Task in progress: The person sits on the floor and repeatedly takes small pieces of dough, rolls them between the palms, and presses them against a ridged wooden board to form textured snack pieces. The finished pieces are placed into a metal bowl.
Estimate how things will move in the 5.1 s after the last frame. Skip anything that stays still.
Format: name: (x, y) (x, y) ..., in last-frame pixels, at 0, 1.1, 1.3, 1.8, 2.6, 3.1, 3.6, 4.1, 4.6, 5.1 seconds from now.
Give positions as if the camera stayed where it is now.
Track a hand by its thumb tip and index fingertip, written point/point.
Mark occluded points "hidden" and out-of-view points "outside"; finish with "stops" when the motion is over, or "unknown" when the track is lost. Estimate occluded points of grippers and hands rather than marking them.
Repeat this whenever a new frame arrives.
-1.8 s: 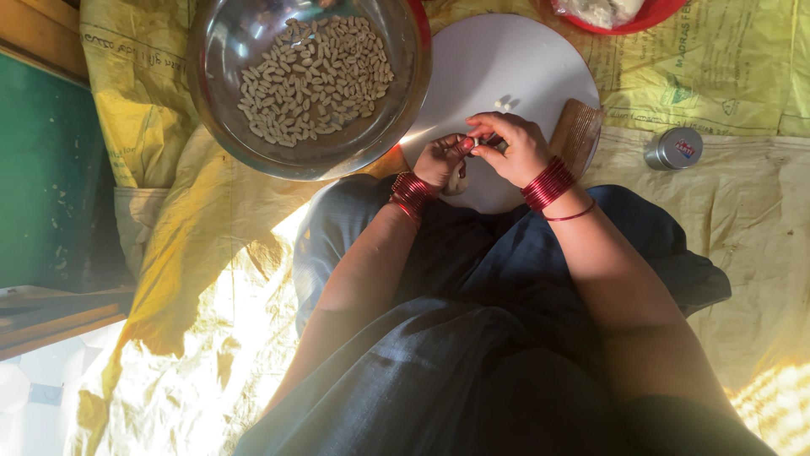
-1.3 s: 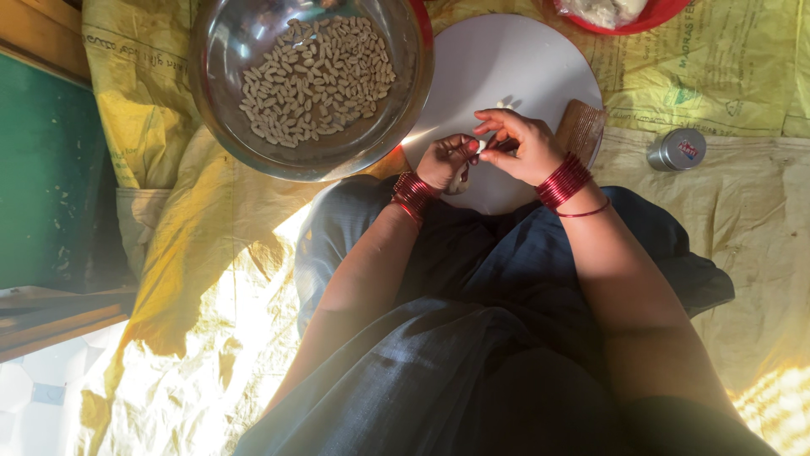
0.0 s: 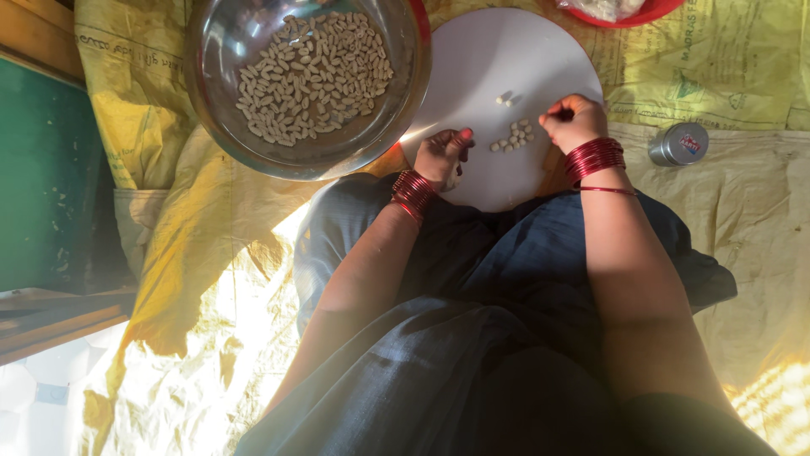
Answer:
left hand: (469, 133)/(471, 148) (467, 131)/(470, 151) (459, 126)/(474, 148) (433, 117)/(480, 133) (440, 123)/(465, 112) (445, 120)/(476, 113) (461, 127)/(467, 124) (470, 135)/(470, 129) (463, 129)/(465, 126) (469, 136)/(473, 143)
right hand: (541, 115)/(549, 114) (476, 146)/(478, 128) (478, 132)/(481, 121) (543, 133)/(539, 132) (465, 162)/(460, 147) (472, 132)/(470, 122) (484, 131)/(481, 126) (481, 130)/(482, 123) (477, 130)/(474, 125) (472, 140)/(477, 123)

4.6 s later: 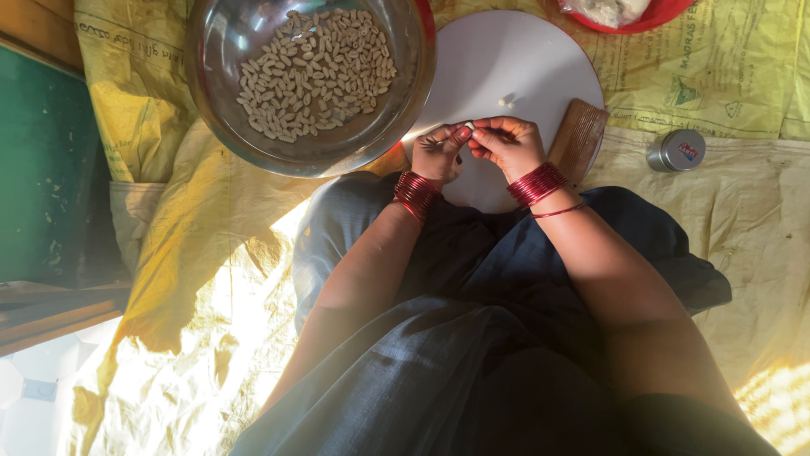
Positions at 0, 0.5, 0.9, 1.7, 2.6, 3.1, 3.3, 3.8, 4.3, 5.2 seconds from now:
small dough ball: (470, 125) (480, 135) (492, 131) hidden hidden hidden hidden hidden hidden hidden
left hand: (467, 130)/(469, 128) (472, 138)/(476, 145) (465, 136)/(470, 139) (459, 141)/(471, 146) (439, 125)/(464, 112) (444, 122)/(470, 113) (445, 121)/(472, 114) (469, 136)/(472, 129) (470, 135)/(467, 130) (471, 138)/(479, 148)
right hand: (481, 132)/(477, 127) (476, 142)/(481, 125) (489, 131)/(502, 115) (553, 129)/(549, 128) (473, 160)/(468, 146) (474, 132)/(476, 129) (482, 126)/(484, 122) (483, 133)/(480, 127) (478, 131)/(478, 125) (479, 141)/(482, 114)

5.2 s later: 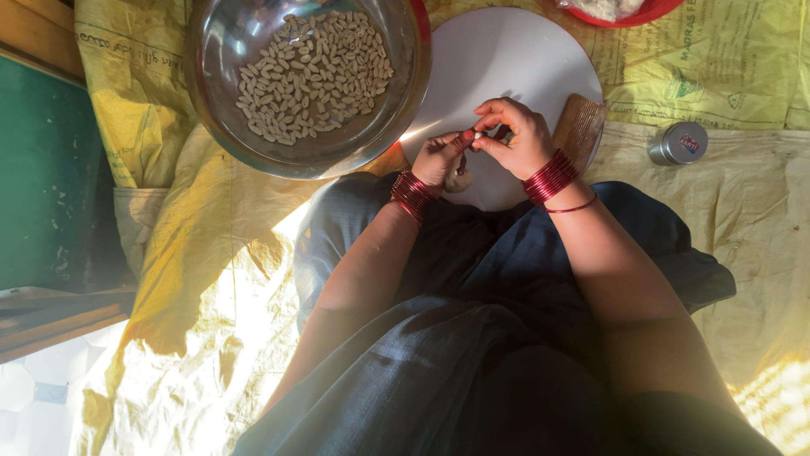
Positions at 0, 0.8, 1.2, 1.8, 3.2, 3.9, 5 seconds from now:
left hand: (468, 135)/(477, 145) (451, 127)/(458, 138) (456, 125)/(463, 138) (428, 115)/(470, 121) (471, 139)/(470, 130) (467, 138)/(470, 135) (460, 131)/(459, 119)
right hand: (476, 138)/(478, 111) (528, 97)/(530, 96) (553, 136)/(547, 134) (471, 152)/(466, 137) (484, 135)/(482, 124) (479, 128)/(477, 123) (469, 131)/(470, 125)

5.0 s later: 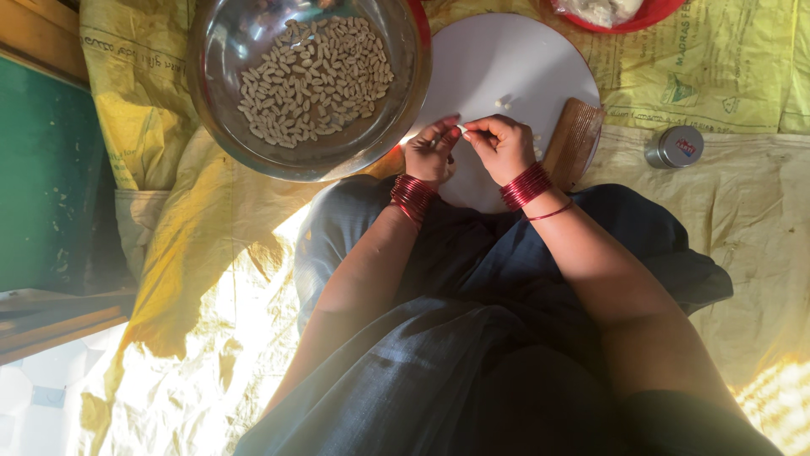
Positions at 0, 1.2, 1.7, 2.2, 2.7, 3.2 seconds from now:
large pale dough lump: (447, 171) (452, 185) (446, 178) (448, 177) (455, 148) (452, 118)
small dough ball: (462, 128) (479, 146) hidden hidden hidden hidden
left hand: (458, 132)/(458, 120) (472, 148)/(473, 151) (454, 127)/(457, 147) (446, 139)/(456, 135) (464, 146)/(466, 136) (439, 146)/(455, 105)
right hand: (467, 133)/(468, 126) (479, 149)/(476, 124) (554, 114)/(550, 120) (553, 127)/(556, 128) (567, 144)/(602, 120) (566, 138)/(593, 126)

